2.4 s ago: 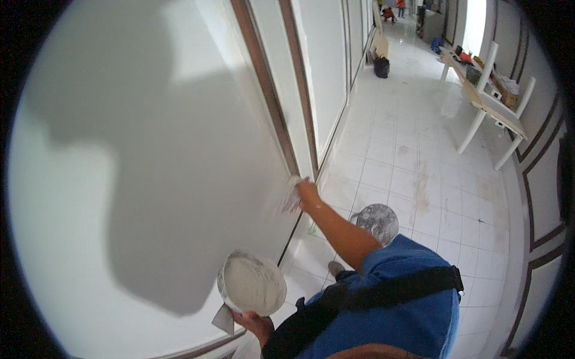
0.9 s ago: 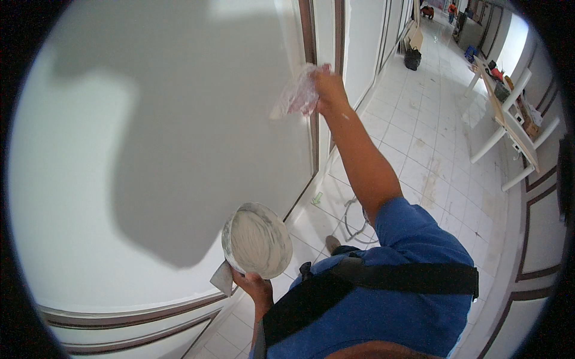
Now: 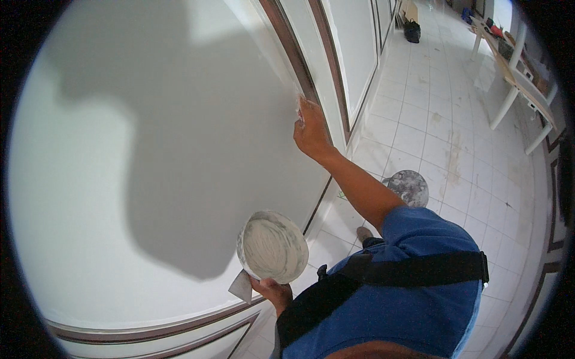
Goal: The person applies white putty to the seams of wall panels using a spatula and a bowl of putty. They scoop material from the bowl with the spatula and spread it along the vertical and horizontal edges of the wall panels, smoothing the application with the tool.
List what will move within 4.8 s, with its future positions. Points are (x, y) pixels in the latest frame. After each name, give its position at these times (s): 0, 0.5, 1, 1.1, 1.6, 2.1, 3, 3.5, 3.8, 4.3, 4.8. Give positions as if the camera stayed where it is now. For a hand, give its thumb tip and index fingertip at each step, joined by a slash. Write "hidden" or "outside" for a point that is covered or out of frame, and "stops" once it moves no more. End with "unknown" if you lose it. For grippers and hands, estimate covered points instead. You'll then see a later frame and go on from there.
bowl of white putty: (272, 248) (271, 249) (272, 250) (271, 252) (271, 251) (271, 251) (274, 247) (273, 244) (271, 248) (266, 255) (262, 264)
red putty-smeared spatula: (301, 108) (300, 94) (300, 106) (300, 118) (294, 156) (314, 156) (296, 93) (296, 31) (340, 120) (330, 170) (319, 158)
small metal putty knife: (242, 287) (241, 289) (241, 290) (240, 290) (239, 290) (240, 291) (245, 286) (244, 285) (241, 290) (232, 290) (226, 298)
left hand: (259, 283)/(249, 259) (260, 284)/(250, 262) (260, 285)/(248, 265) (261, 282)/(247, 265) (259, 287)/(248, 267) (260, 287)/(249, 266) (265, 280)/(254, 260) (262, 282)/(253, 256) (256, 284)/(251, 265) (248, 288)/(240, 268) (245, 292)/(236, 277)
right hand: (301, 119)/(301, 96) (291, 107)/(296, 86) (289, 117)/(294, 96) (293, 127)/(298, 107) (297, 166)/(299, 145) (322, 145)/(322, 144) (302, 66)/(301, 66) (319, 2)/(309, 1) (358, 104)/(349, 105) (332, 164)/(331, 161) (315, 168)/(318, 150)

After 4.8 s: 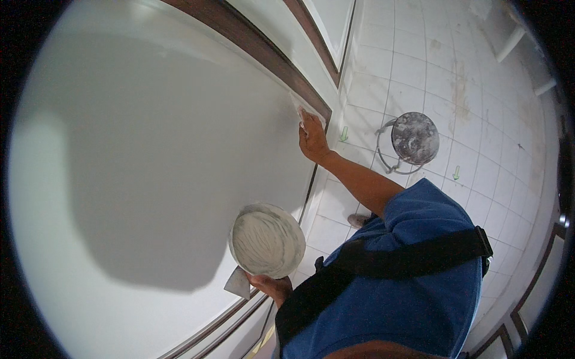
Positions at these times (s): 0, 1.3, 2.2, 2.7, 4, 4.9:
bowl of white putty: (267, 241) (270, 253) (273, 247) (275, 244) (272, 229) (277, 225)
red putty-smeared spatula: (305, 115) (293, 123) (310, 132) (304, 119) (324, 54) (343, 65)
small metal putty knife: (238, 284) (237, 292) (241, 288) (244, 285) (244, 271) (244, 265)
right hand: (304, 127)/(301, 107) (292, 135)/(294, 114) (312, 120)/(312, 119) (306, 103)/(306, 101) (350, 35)/(341, 28) (366, 53)/(354, 42)

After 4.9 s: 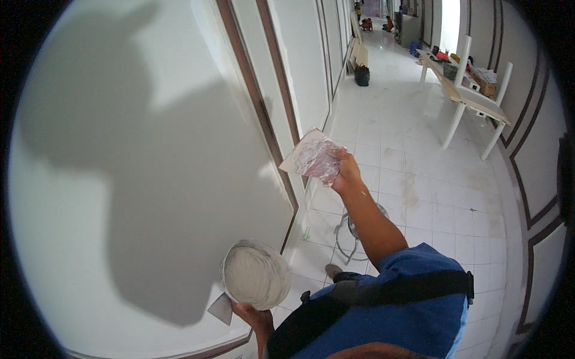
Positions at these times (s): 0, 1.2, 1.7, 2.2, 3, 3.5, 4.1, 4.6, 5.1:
bowl of white putty: (255, 276) (251, 248) (243, 255) (245, 307) (246, 277) (248, 256) (257, 253) (231, 273) (240, 231)
red putty-smeared spatula: (314, 158) (345, 167) (352, 168) (343, 174) (321, 165) (347, 150) (355, 137) (345, 142) (345, 133)
small metal putty knife: (221, 309) (223, 268) hidden hidden hidden hidden hidden hidden (202, 259)
left hand: (237, 306)/(236, 284) (223, 262)/(235, 244) (211, 269)/(226, 250) (217, 329)/(227, 304) unknown
right hand: (329, 149)/(322, 143) (356, 162)/(352, 157) (366, 160)/(359, 155) (359, 162)/(351, 157) (337, 154)/(324, 150) (353, 149)/(347, 146) (364, 135)/(358, 129) (358, 140)/(353, 132) (358, 139)/(357, 129)

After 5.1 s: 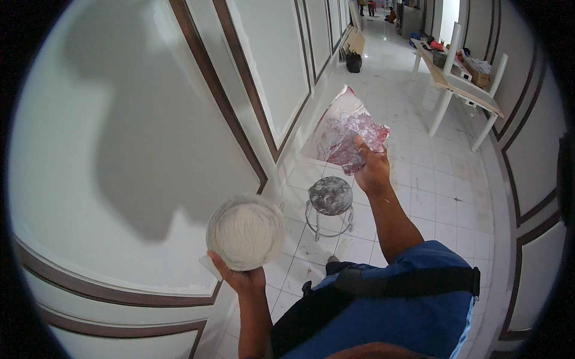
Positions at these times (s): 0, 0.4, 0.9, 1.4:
bowl of white putty: (245, 233) (257, 171) (265, 144) (241, 147)
red putty-smeared spatula: (347, 133) (322, 145) (333, 138) (335, 122)
small metal putty knife: (209, 265) (214, 206) (223, 169) (203, 172)
left hand: (207, 254)/(220, 227) (214, 184)/(233, 164) (230, 151)/(247, 136) (205, 153)/(225, 139)
right hand: (359, 140)/(358, 129) (333, 154)/(328, 138) (344, 163)/(330, 147) (341, 134)/(328, 122)

